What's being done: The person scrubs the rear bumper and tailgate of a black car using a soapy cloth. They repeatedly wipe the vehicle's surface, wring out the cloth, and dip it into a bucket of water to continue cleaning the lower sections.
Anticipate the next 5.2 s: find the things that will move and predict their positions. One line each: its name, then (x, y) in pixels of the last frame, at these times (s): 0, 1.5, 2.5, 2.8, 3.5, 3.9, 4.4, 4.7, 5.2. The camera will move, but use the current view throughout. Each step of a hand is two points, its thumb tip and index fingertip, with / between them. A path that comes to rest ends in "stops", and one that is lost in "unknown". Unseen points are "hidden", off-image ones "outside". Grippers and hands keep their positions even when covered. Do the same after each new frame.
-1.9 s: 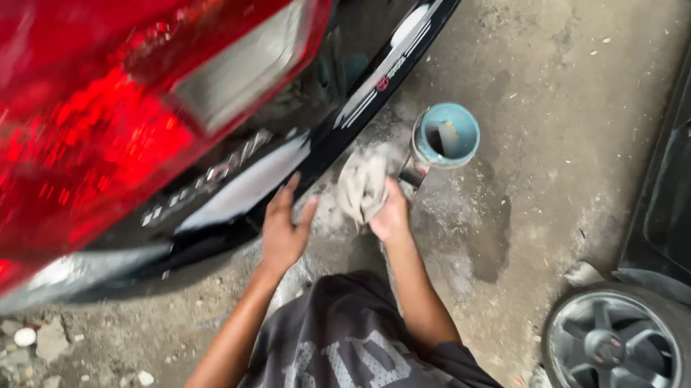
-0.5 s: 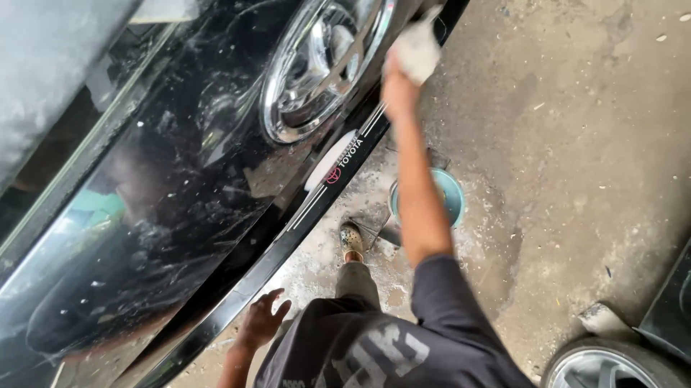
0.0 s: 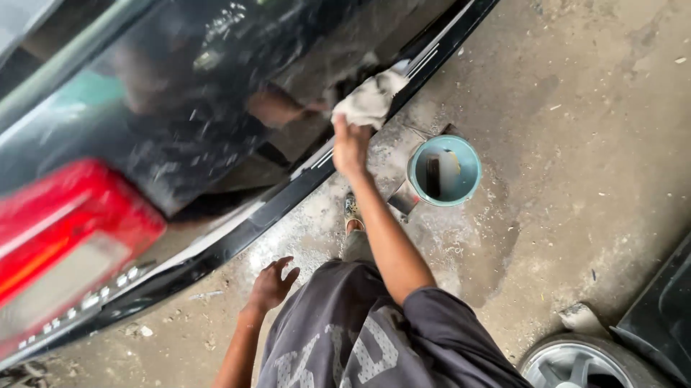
off-white cloth: (370, 99) outside outside outside outside outside outside outside outside
left hand: (297, 269)/(291, 256) (599, 304)/(589, 288) outside outside outside outside outside outside outside
right hand: (345, 109)/(341, 113) (662, 332)/(665, 307) outside outside outside outside outside outside outside

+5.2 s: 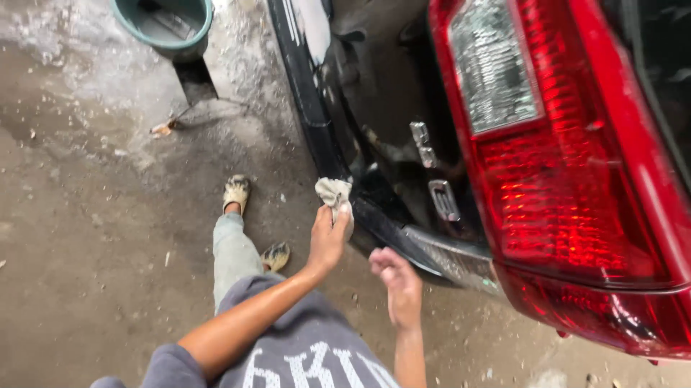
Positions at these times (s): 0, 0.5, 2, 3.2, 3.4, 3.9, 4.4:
off-white cloth: (335, 195) (373, 62) (362, 197) (299, 174) (332, 163) (292, 62) outside
left hand: (344, 209)/(344, 210) (190, 135)/(200, 130) (222, 180)/(228, 182) (289, 157)/(307, 162) (281, 161)/(289, 159) (158, 124)/(168, 134) (80, 62)/(93, 74)
right hand: (377, 272)/(381, 248) (352, 106)/(353, 62) (362, 223)/(364, 217) (305, 187)/(320, 169) (332, 171)/(341, 159) (288, 69)/(295, 53) outside

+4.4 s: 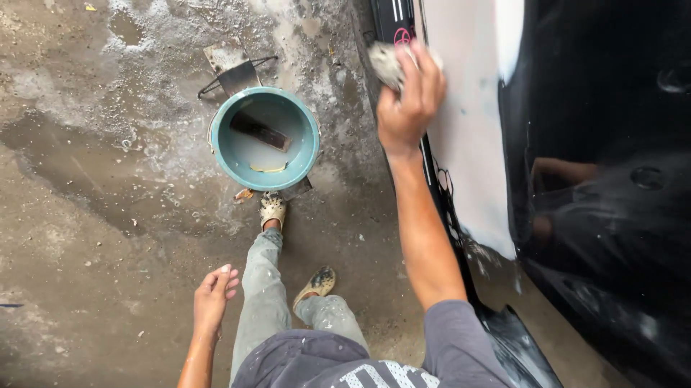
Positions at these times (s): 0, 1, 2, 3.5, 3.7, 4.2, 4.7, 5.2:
off-white cloth: (393, 63) (469, 339) (378, 177) (414, 325) (393, 319) (362, 255) outside (347, 72)
left hand: (225, 272)/(231, 268) (314, 346)/(313, 338) (316, 298)/(323, 285) (291, 301)/(298, 290) (327, 294)/(328, 281) (336, 249)/(363, 227) (184, 108)/(210, 111) (138, 100)/(161, 105)
right hand: (398, 82)/(404, 56) (467, 375)/(471, 351) (390, 186)/(378, 168) (416, 330)/(414, 319) (402, 329)/(395, 308) (356, 282)/(369, 223) outside (360, 114)/(358, 95)

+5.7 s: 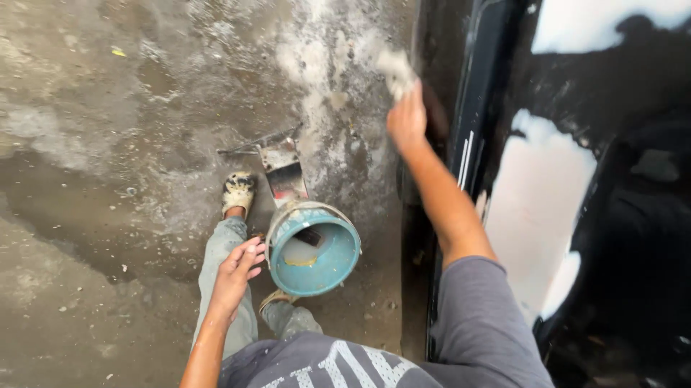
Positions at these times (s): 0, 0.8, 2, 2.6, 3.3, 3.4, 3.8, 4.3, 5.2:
off-white cloth: (396, 71) (386, 357) outside (260, 158) hidden hidden hidden outside outside
left hand: (250, 251)/(258, 242) (232, 346)/(241, 328) outside (430, 150)/(508, 62) unknown
right hand: (392, 123)/(402, 113) (387, 365)/(386, 353) (213, 354)/(186, 311) (326, 165)/(310, 128) unknown

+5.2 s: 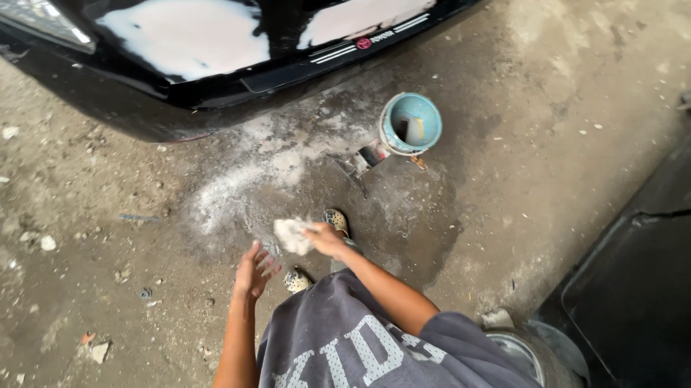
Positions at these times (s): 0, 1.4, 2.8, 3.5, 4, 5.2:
off-white cloth: (294, 235) (283, 87) (154, 118) (270, 124) (185, 176) (430, 93)
teal plastic bucket: (411, 124) (411, 124) (411, 124) (411, 124) (411, 124) (418, 108)
left hand: (252, 245)/(260, 245) (333, 88)/(337, 86) (156, 130)/(159, 128) (249, 122)/(252, 115) (187, 174)/(186, 170) (349, 132)/(345, 138)
right hand: (303, 233)/(301, 228) (384, 156)/(380, 158) (282, 197)/(283, 196) (299, 213)/(302, 213) (300, 206)/(301, 206) (429, 106)/(442, 120)

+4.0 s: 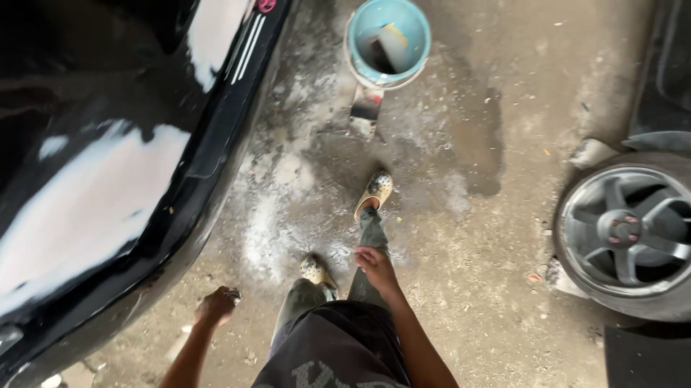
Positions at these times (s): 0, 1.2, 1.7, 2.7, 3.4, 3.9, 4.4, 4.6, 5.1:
off-white cloth: (230, 296) (396, 5) (397, 12) (540, 253) (526, 264) stops
teal plastic bucket: (388, 42) (388, 31) (390, 46) (538, 263) (528, 270) stops
paint-stained metal stand: (365, 110) (365, 110) (365, 110) (365, 110) (365, 110) (365, 110) (386, 69) (413, 63) (519, 61)
left hand: (232, 301)/(226, 296) (341, 137)/(341, 144) (343, 139)/(339, 144) (468, 225)/(458, 223) (475, 201)/(463, 200) (419, 101)/(373, 93) (402, 92)/(370, 75) (430, 79)/(399, 60) (520, 74)/(537, 53)
right hand: (358, 255)/(357, 249) (411, 27)/(432, 26) (402, 35)/(411, 48) (563, 259)/(556, 265) (576, 222)/(569, 220) unknown

